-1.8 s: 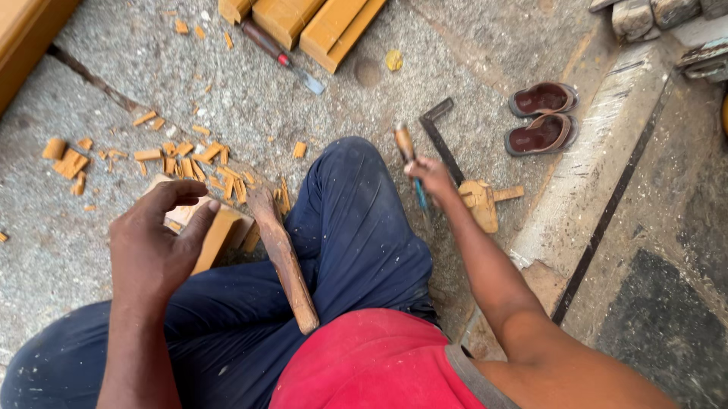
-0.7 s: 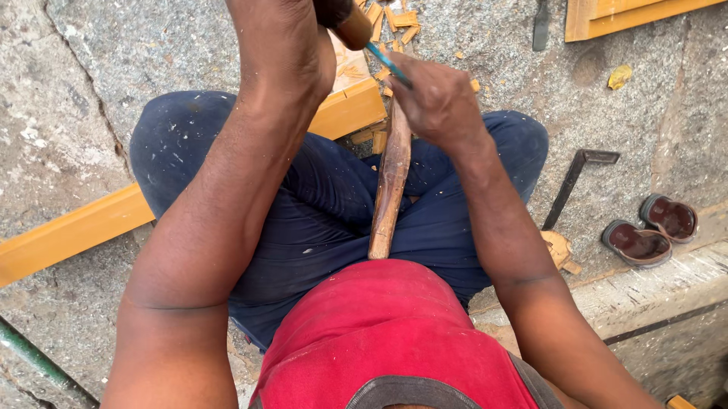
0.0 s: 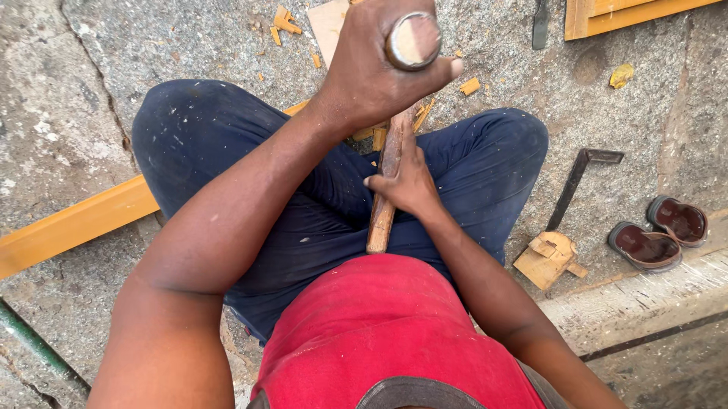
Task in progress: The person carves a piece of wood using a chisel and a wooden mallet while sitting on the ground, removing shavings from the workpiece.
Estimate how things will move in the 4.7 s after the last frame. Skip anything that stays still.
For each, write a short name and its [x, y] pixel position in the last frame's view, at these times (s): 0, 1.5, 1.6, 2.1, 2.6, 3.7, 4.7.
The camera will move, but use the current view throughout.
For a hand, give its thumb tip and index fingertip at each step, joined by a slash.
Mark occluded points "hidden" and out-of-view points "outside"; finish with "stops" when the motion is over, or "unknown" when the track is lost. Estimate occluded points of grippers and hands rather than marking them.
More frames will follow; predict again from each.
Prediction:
chisel with blue blade and wooden handle: [409, 43] [393, 61] [399, 47] [404, 61] [396, 60] [408, 52] [369, 56]
club-shaped wooden mallet: [390, 176] [475, 98] [583, 131] [558, 153] [517, 113] outside [651, 112]
left hand: [456, 64]/[416, 49] [423, 84]/[415, 71] [424, 83]/[405, 77] [428, 91]/[410, 84] [430, 85]/[409, 83] [447, 81]/[425, 76] [407, 77]/[393, 73]
right hand: [374, 177]/[416, 118] [495, 161]/[531, 85] [544, 158]/[589, 90] [532, 197]/[584, 106] [503, 183]/[548, 123] [695, 193]/[681, 154] [562, 155]/[597, 77]

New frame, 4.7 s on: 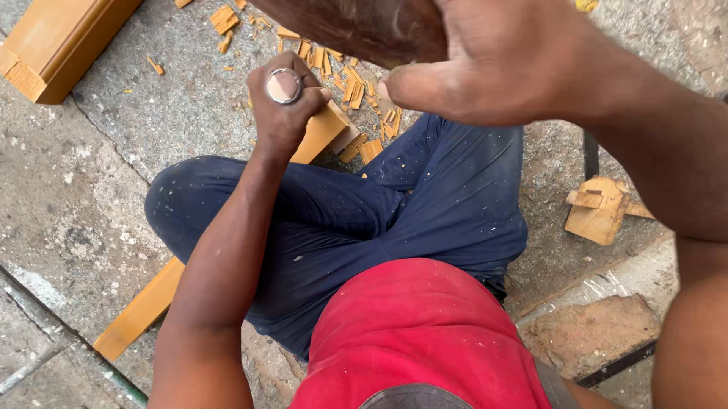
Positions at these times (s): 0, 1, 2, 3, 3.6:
chisel with blue blade and wooden handle: [284, 86] [276, 80] [293, 75] [282, 82] [288, 68]
club-shaped wooden mallet: [370, 25] [437, 46] [465, 21] [453, 37] [467, 18]
left hand: [324, 88]/[311, 90] [320, 72]/[301, 83] [327, 79]/[309, 85] [322, 75]/[306, 89] [327, 65]/[304, 61]
right hand: [400, 89]/[383, 15] [450, 112]/[445, 72] [409, 117]/[402, 47] [457, 116]/[460, 89] [458, 110]/[456, 67]

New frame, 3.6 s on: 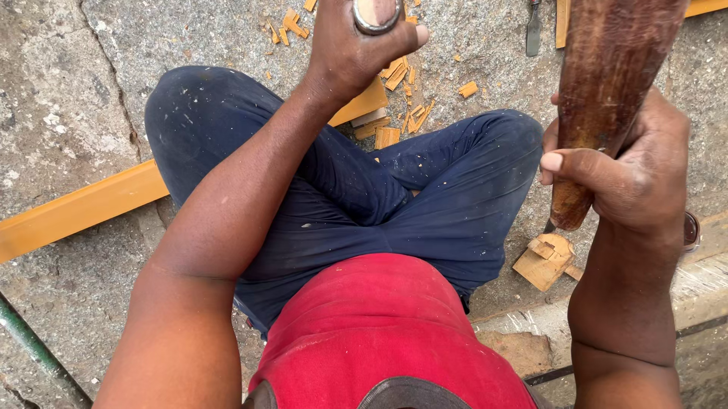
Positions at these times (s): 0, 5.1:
club-shaped wooden mallet: [609, 74] [602, 112]
right hand: [548, 150]/[565, 110] [559, 152]/[580, 114]

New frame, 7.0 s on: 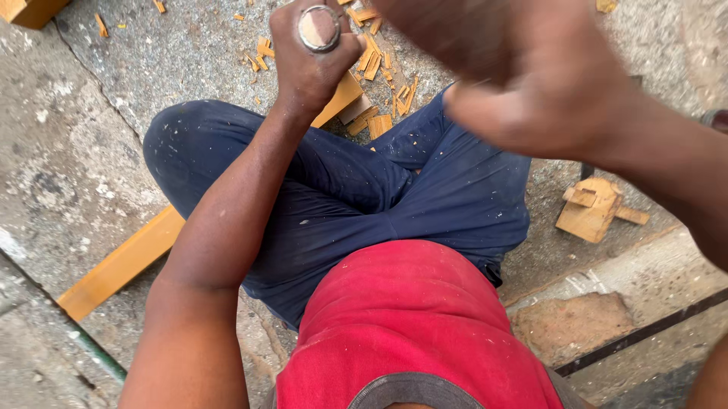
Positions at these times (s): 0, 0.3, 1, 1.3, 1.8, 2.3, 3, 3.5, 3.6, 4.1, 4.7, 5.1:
chisel with blue blade and wooden handle: [318, 30] [339, 15] outside outside outside outside outside outside outside outside outside outside
club-shaped wooden mallet: [461, 40] [424, 31] [364, 16] [410, 55] [422, 40] outside [262, 96] [388, 11] [396, 6] [285, 82] [290, 94] [307, 92]
left hand: [359, 37]/[336, 22] [336, 64]/[317, 59] [363, 42]/[340, 46] [348, 3]/[327, 8] [342, 25]/[312, 35] [322, 48]/[299, 29] [325, 70]/[311, 57] [334, 57]/[315, 56] [331, 54]/[310, 52] [324, 76]/[307, 79] [332, 64]/[316, 73] [330, 60]/[319, 68]

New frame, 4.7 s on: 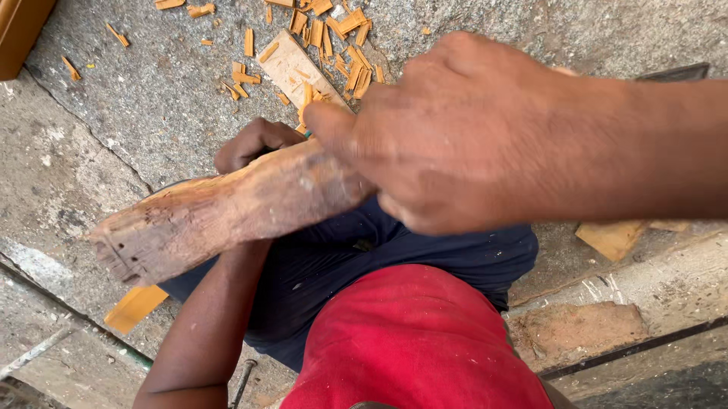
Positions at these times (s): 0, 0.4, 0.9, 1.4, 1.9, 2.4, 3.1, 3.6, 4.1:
chisel with blue blade and wooden handle: [298, 136] [316, 157] [258, 251] [137, 212] [97, 379] [324, 34] [313, 103] stops
club-shaped wooden mallet: [267, 199] [287, 184] [286, 138] [630, 84] [583, 56] stops
long yellow wooden beam: [148, 298] [148, 298] [148, 298] [148, 298] [148, 298] [148, 298] [189, 279] [193, 244] [191, 257]
left hand: [309, 155]/[296, 154] [307, 149]/[299, 144] [304, 150]/[296, 120] [250, 67]/[245, 84] [325, 130]/[292, 137] [160, 228]/[128, 210] [213, 221]/[202, 203] [199, 201]/[179, 183] [199, 205]/[191, 194]
right hand: [402, 180]/[360, 112] [408, 204]/[365, 99] [421, 161]/[405, 75] [599, 141]/[618, 127] [543, 117]/[568, 92] [360, 11]/outside [304, 90]/[309, 59] [319, 86]/[281, 20] [341, 79]/[270, 48]

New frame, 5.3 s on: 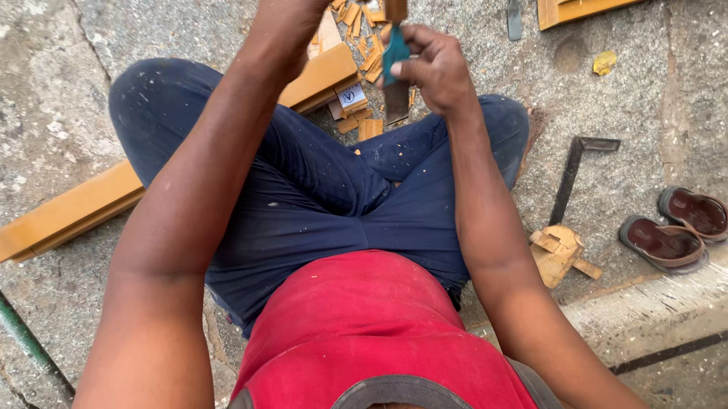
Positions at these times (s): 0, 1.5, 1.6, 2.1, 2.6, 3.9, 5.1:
chisel with blue blade and wooden handle: [396, 34] hidden hidden [365, 65] [359, 71] [369, 70] [359, 90]
club-shaped wooden mallet: [532, 134] [396, 91] [410, 92] [668, 159] [435, 85] [485, 123] [408, 106]
left hand: outside [404, 70]/[386, 57] [407, 78]/[390, 59] [404, 67]/[384, 69] [397, 74]/[383, 62] [400, 72]/[384, 66] [400, 86]/[393, 61]
right hand: [396, 68]/[387, 43] [436, 169]/[448, 93] [433, 175]/[446, 94] [580, 216]/[666, 102] [454, 173]/[484, 101] [450, 186]/[516, 106] [430, 181]/[457, 123]

